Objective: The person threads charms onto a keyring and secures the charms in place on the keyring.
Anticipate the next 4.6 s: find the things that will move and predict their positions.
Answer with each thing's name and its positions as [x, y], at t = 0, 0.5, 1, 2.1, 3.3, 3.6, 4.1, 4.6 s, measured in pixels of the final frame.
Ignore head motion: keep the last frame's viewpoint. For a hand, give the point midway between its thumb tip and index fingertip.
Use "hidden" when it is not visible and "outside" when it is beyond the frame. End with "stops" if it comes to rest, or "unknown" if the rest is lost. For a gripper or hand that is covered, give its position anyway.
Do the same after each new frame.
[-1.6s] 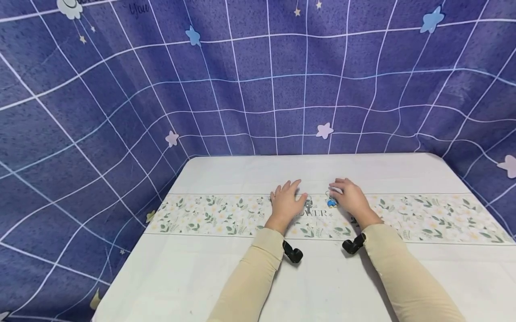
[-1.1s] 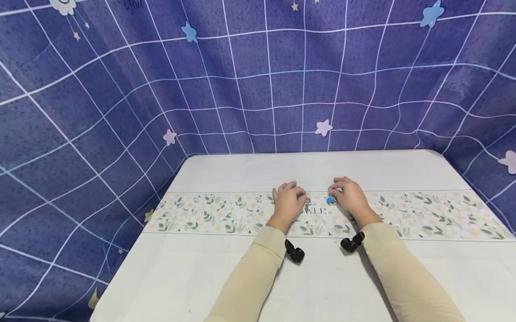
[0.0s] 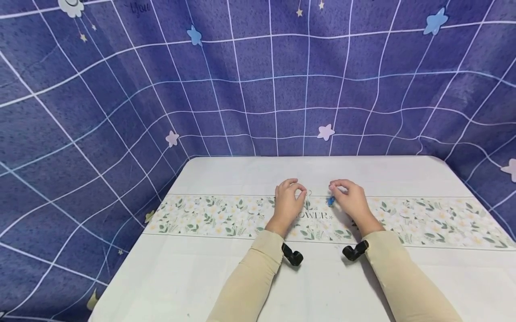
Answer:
silver key on a small ring: [307, 201] [305, 194] [309, 189] stops
keyring with blue charm: [331, 199] [326, 193] [324, 189] [328, 188] [328, 192] [327, 193] [323, 191] [322, 193]
left hand: [300, 192] [298, 187] [302, 183] stops
right hand: [326, 185] [322, 182] [320, 179] [318, 176] [312, 179] [311, 180] stops

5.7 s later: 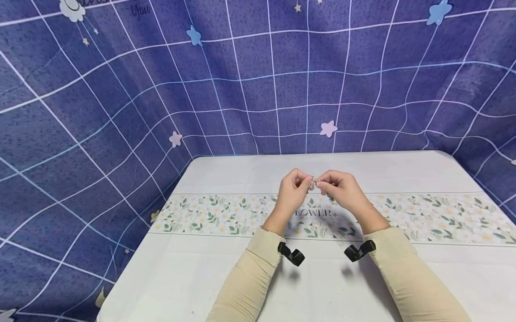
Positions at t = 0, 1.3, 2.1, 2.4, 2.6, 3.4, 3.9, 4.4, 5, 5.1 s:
keyring with blue charm: [325, 192] [325, 196] [327, 196] [327, 196] [327, 196] [328, 193] [331, 197] [333, 200] [334, 203] [335, 204]

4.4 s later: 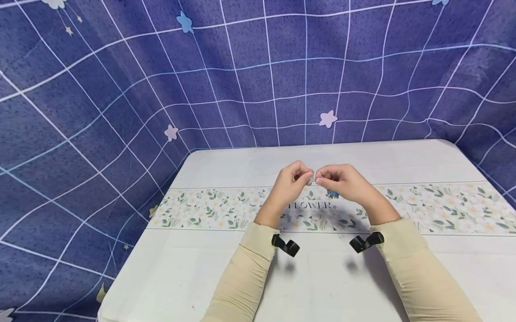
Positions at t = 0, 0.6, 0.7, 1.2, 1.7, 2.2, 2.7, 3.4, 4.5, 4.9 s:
left hand: [307, 174] [308, 179] [308, 179] [309, 182] [311, 183] [312, 184] [313, 181] [311, 180] [311, 173] [308, 172]

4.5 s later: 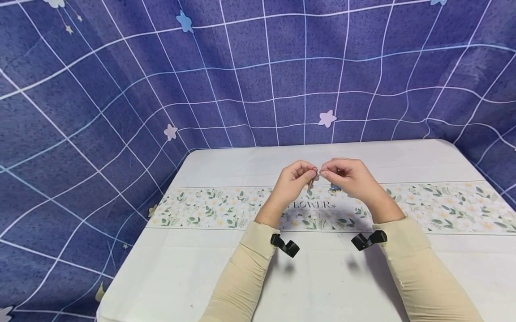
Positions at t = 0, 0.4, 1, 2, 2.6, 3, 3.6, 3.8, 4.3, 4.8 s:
keyring with blue charm: [334, 187] [331, 185] [329, 186] [326, 179] stops

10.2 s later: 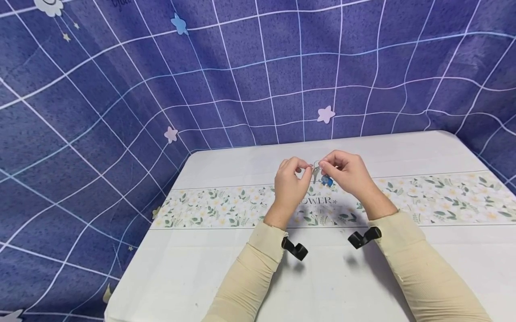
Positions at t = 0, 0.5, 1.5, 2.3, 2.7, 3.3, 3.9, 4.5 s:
left hand: [303, 167] [304, 166] [302, 166] [303, 167] [303, 167] [306, 166] [315, 171] [317, 175]

